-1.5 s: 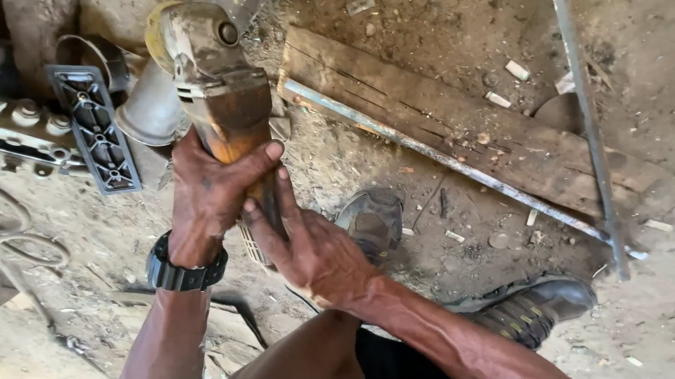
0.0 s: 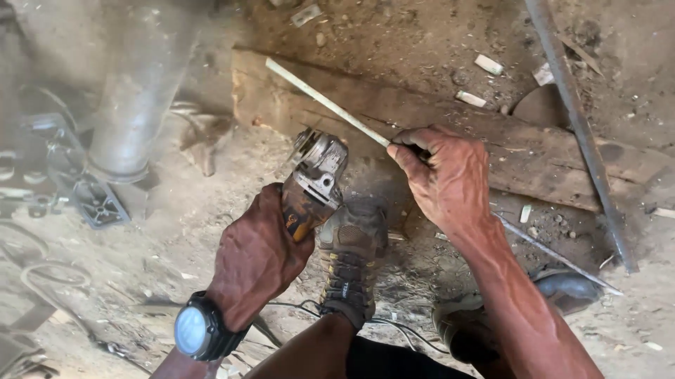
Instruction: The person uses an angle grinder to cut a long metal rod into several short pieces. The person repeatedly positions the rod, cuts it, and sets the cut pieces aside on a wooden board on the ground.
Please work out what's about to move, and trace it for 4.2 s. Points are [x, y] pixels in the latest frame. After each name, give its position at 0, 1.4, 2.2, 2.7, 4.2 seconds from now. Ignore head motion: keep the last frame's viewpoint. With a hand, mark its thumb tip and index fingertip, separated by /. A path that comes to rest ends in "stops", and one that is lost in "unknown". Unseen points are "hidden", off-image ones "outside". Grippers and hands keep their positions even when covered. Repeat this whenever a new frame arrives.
orange and silver angle grinder: [309, 192] [472, 226] [447, 197] [445, 195] [451, 193]
long square metal rod: [448, 181] [506, 291] [511, 269] [511, 256] [510, 253]
left hand: [304, 234]/[280, 204] [442, 275]/[449, 220] [422, 228]/[424, 205] [420, 229]/[430, 190] [431, 231]/[427, 189]
right hand: [397, 148]/[396, 145] [505, 214]/[505, 203] [479, 197]/[473, 193] [477, 193]/[463, 195] [464, 192]/[460, 197]

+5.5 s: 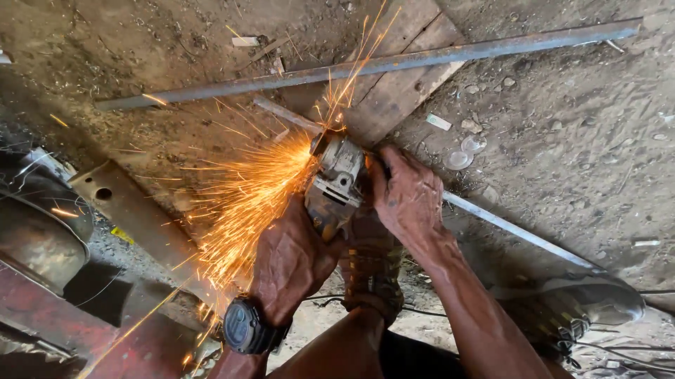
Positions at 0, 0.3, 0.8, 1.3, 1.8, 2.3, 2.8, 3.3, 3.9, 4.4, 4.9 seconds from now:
orange and silver angle grinder: [334, 189] [334, 189] [335, 188] [334, 186] [333, 185] [332, 187] [327, 190] [287, 234] [268, 242] [268, 242] [264, 246]
long square metal rod: [430, 189] [430, 190] [429, 188] [429, 188] [429, 187] [427, 187] [460, 204] [454, 198] [449, 193] [432, 201] [441, 201]
left hand: [344, 235]/[312, 215] [344, 233]/[312, 211] [343, 229]/[312, 211] [343, 232]/[312, 209] [342, 232]/[312, 209] [342, 229]/[312, 208] [337, 233]/[305, 208] [303, 274]/[282, 246] [279, 279]/[257, 261] [277, 278]/[254, 253] [277, 285]/[250, 259]
right hand: [376, 162]/[374, 168] [378, 161]/[374, 166] [374, 159]/[375, 169] [376, 159]/[377, 169] [376, 157]/[376, 171] [374, 161]/[374, 172] [372, 162]/[375, 170] [370, 167]/[392, 176] [399, 190]/[414, 167] [372, 162]/[388, 135] [395, 142]/[321, 62]

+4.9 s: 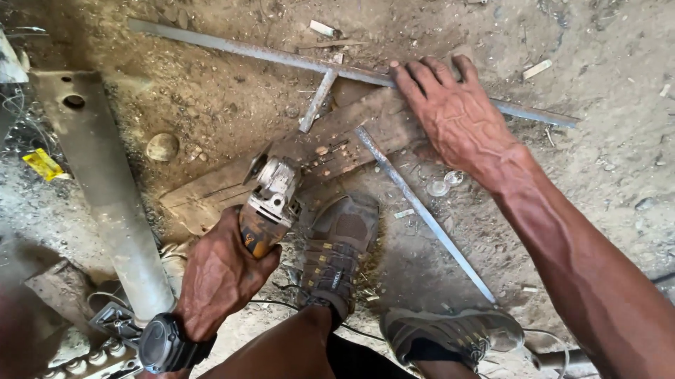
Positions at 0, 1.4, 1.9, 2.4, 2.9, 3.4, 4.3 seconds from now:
orange and silver angle grinder: [269, 208] [280, 201] [283, 199] [289, 193] [295, 190] [295, 188] [302, 188]
long square metal rod: [424, 214] [424, 214] [424, 214] [425, 191] stops
short metal rod piece: [319, 100] [386, 143] [391, 140] [390, 117] stops
left hand: [273, 250]/[247, 219] [291, 239]/[262, 216] [290, 236]/[266, 213] [296, 232]/[270, 206] [303, 227]/[278, 204] [297, 225]/[273, 191] [302, 226]/[284, 201]
right hand: [416, 151]/[398, 66] [399, 158]/[427, 131] [397, 164]/[412, 153] [400, 136]/[408, 124] [408, 180]/[412, 177] [405, 181]/[408, 180] [395, 129]/[407, 121]

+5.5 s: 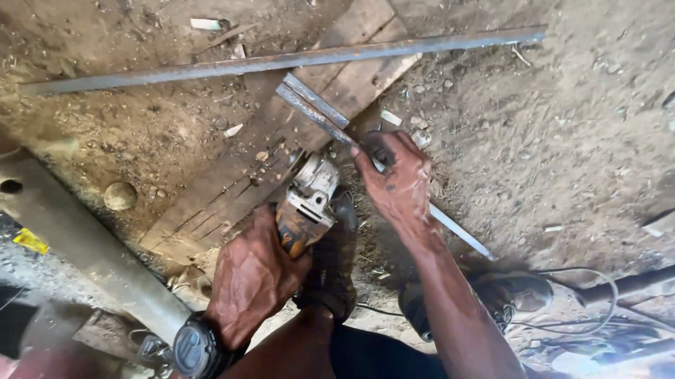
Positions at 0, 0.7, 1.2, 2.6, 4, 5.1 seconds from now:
orange and silver angle grinder: [307, 208] [336, 198] [340, 195] [338, 195] [342, 190] [250, 212]
long square metal rod: [386, 174] [398, 174] [400, 175] [396, 176] [396, 177] [382, 182]
left hand: [305, 250]/[280, 222] [338, 250]/[308, 214] [342, 238]/[315, 221] [346, 239]/[307, 205] [346, 237]/[313, 207] [256, 257]/[225, 223]
right hand: [355, 145]/[364, 144] [371, 152]/[368, 147] [371, 145]/[368, 155] [371, 145]/[365, 152] [366, 147]/[361, 153] [360, 161]/[370, 153]

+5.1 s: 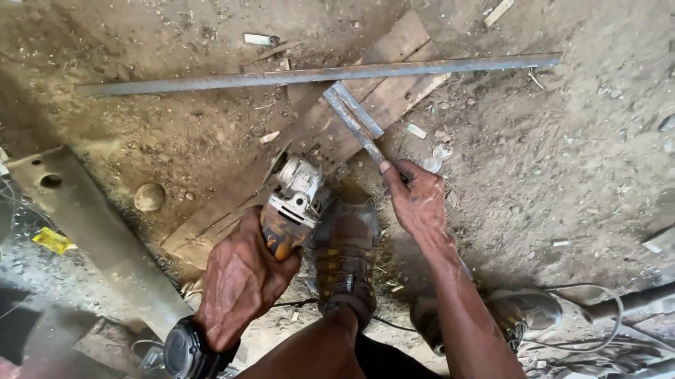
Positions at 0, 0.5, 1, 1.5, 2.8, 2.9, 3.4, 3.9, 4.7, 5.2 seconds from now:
orange and silver angle grinder: [291, 208] [307, 214] [338, 208] [347, 201] [348, 194] [350, 193] [355, 190] stops
left hand: [296, 252]/[266, 218] [310, 254]/[284, 230] [339, 256]/[313, 225] [344, 252]/[318, 217] [349, 242]/[319, 207] [347, 239]/[322, 206] [360, 235]/[326, 210] [358, 233]/[331, 210] [350, 222]/[329, 208] [338, 243]/[326, 213]
right hand: [390, 168]/[396, 163] [388, 166]/[386, 171] [391, 161]/[384, 167] [383, 173]/[375, 177] [385, 168]/[378, 168] [383, 169]/[376, 167] [389, 168]/[376, 167] [384, 172]/[376, 170] [384, 167]/[373, 171] [385, 173]/[388, 168]

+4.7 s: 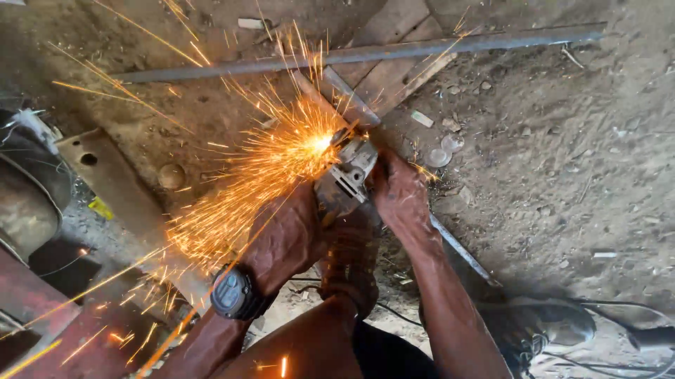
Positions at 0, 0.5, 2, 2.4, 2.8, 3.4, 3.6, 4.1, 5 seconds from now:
orange and silver angle grinder: [344, 181] [343, 179] [319, 194] [304, 202] [299, 203] [298, 200] [301, 202] [316, 203] [351, 197]
long square metal rod: [394, 179] [396, 181] [411, 205] [406, 191] [408, 188] [389, 166] [392, 165] [394, 165] [398, 162]
left hand: [333, 215]/[317, 199] [325, 234]/[313, 204] [323, 246]/[292, 213] [309, 248]/[279, 225] [300, 252]/[272, 226] [297, 247]/[272, 223] [299, 247]/[273, 222] [302, 249]/[283, 224] [347, 254]/[319, 216]
right hand: [380, 158]/[369, 162] [382, 165]/[387, 159] [369, 159]/[365, 162] [360, 148]/[381, 130] [391, 172]/[393, 164] [370, 149]/[370, 138] [375, 151]/[373, 143] [372, 152]/[374, 144] [378, 153]/[376, 164]

